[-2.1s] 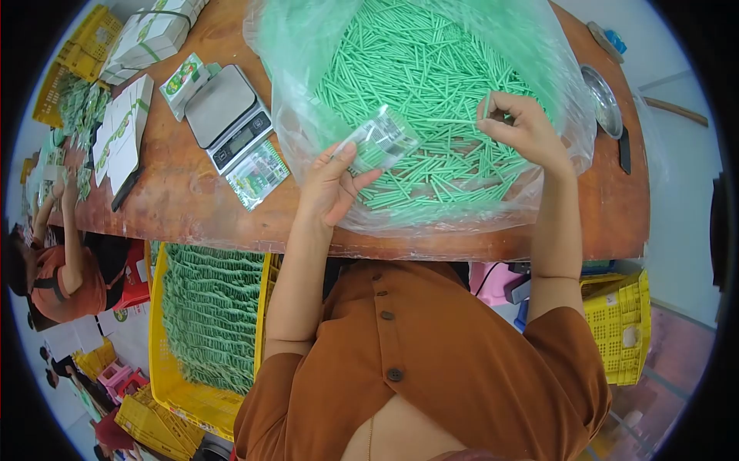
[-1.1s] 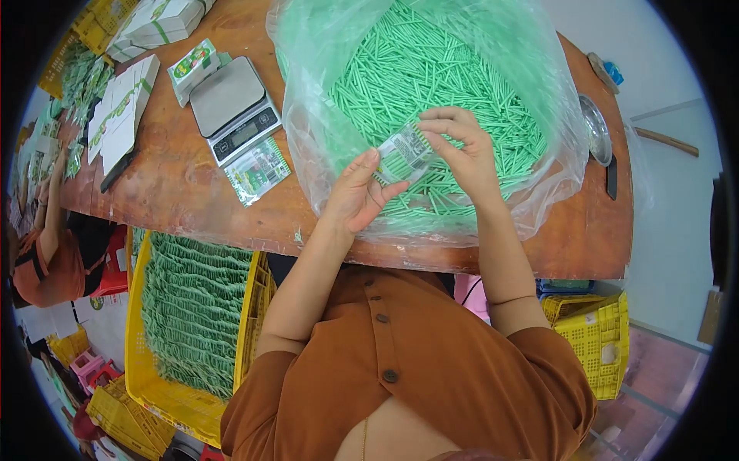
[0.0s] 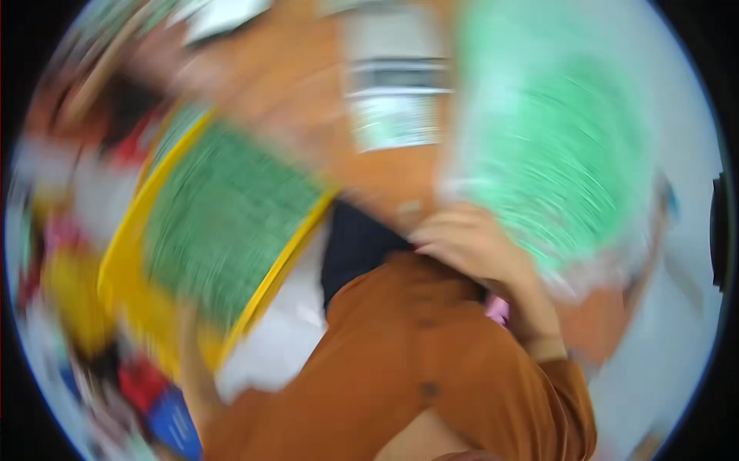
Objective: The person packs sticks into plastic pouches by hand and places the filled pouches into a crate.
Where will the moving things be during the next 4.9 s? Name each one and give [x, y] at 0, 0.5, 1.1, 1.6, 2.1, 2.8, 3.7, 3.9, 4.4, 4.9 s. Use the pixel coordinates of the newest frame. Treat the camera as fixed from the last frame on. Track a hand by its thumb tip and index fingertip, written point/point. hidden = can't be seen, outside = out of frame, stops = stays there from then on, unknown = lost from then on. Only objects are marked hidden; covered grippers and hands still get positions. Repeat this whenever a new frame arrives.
printed plastic pouch: [395, 121] [395, 121] [395, 121] [395, 121] [390, 141] [494, 227] [500, 220] [494, 226] [531, 192] [350, 211]
bunch of green sticks: hidden [586, 96] [598, 112] [606, 170] [585, 179] [597, 202] [570, 220] [533, 221] [540, 195] [321, 236]
left hand: [202, 292]/[202, 281] [171, 250]/[164, 247] [345, 205]/[353, 191] [619, 185]/[611, 130] [421, 193]/[411, 156] [494, 231]/[500, 231] [507, 231]/[502, 219] [507, 228]/[507, 217] [529, 189]/[541, 181] [300, 244]/[311, 223]
right hand: [432, 250]/[425, 241] [585, 98]/[587, 96] [599, 107]/[597, 109] [600, 176]/[598, 168] [573, 174]/[573, 171] [586, 187]/[576, 190] [559, 204]/[535, 197] [517, 222]/[509, 193] [548, 209]/[558, 190] [362, 252]/[335, 249]

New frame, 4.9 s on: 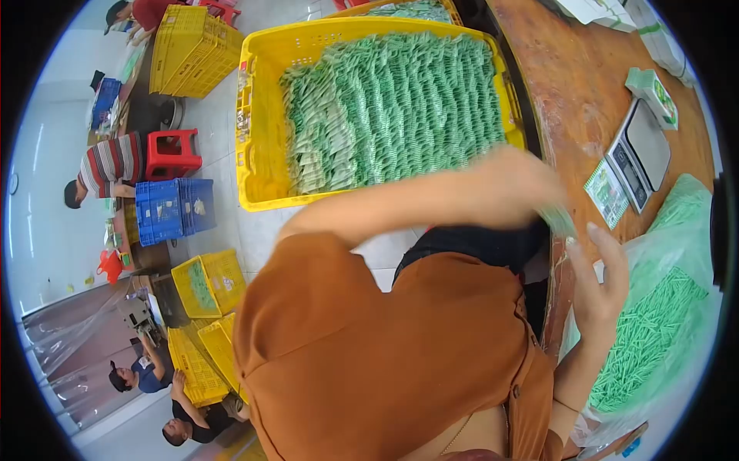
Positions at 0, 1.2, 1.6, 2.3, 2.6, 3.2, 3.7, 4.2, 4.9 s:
printed plastic pouch: [606, 194] [606, 194] [606, 194] [561, 239] [554, 243] [595, 312] [611, 334] [314, 60] hidden
bunch of green sticks: hidden [667, 327] [646, 361] [631, 338] [627, 343] [624, 342] [616, 337] [317, 59] hidden
left hand: [535, 204]/[560, 203] [603, 244]/[609, 242] [650, 373]/[668, 340] [543, 261]/[558, 257] [547, 258]/[566, 259] [599, 327]/[605, 313] [618, 331]/[621, 327] [316, 60]/[320, 48] [318, 73]/[307, 72]
right hand: [576, 258]/[579, 241] [664, 331]/[664, 330] [641, 348]/[646, 343] [629, 329]/[633, 325] [625, 332]/[629, 329] [640, 359]/[631, 347] [622, 348]/[633, 342] [609, 302]/[614, 294] [661, 299]/[664, 302]

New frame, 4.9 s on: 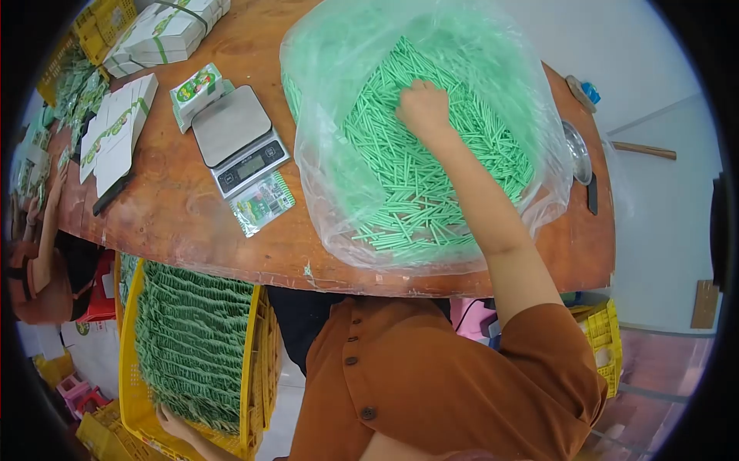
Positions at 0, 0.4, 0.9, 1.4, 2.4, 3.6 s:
printed plastic pouch: [262, 203] [262, 203] [262, 203] [310, 285] [360, 214] [399, 177]
bunch of green sticks: [405, 98] [420, 129] [449, 147] [458, 172] [420, 201] [434, 151]
left hand: [158, 402]/[157, 404] [284, 268]/[283, 252] [371, 98]/[365, 76] [299, 308]/[301, 289] [390, 218]/[386, 212] [394, 181]/[397, 166]
right hand: [403, 108]/[409, 102] [428, 136]/[434, 133] [449, 148]/[440, 143] [441, 172]/[438, 173] [414, 214]/[406, 197] [436, 150]/[443, 130]

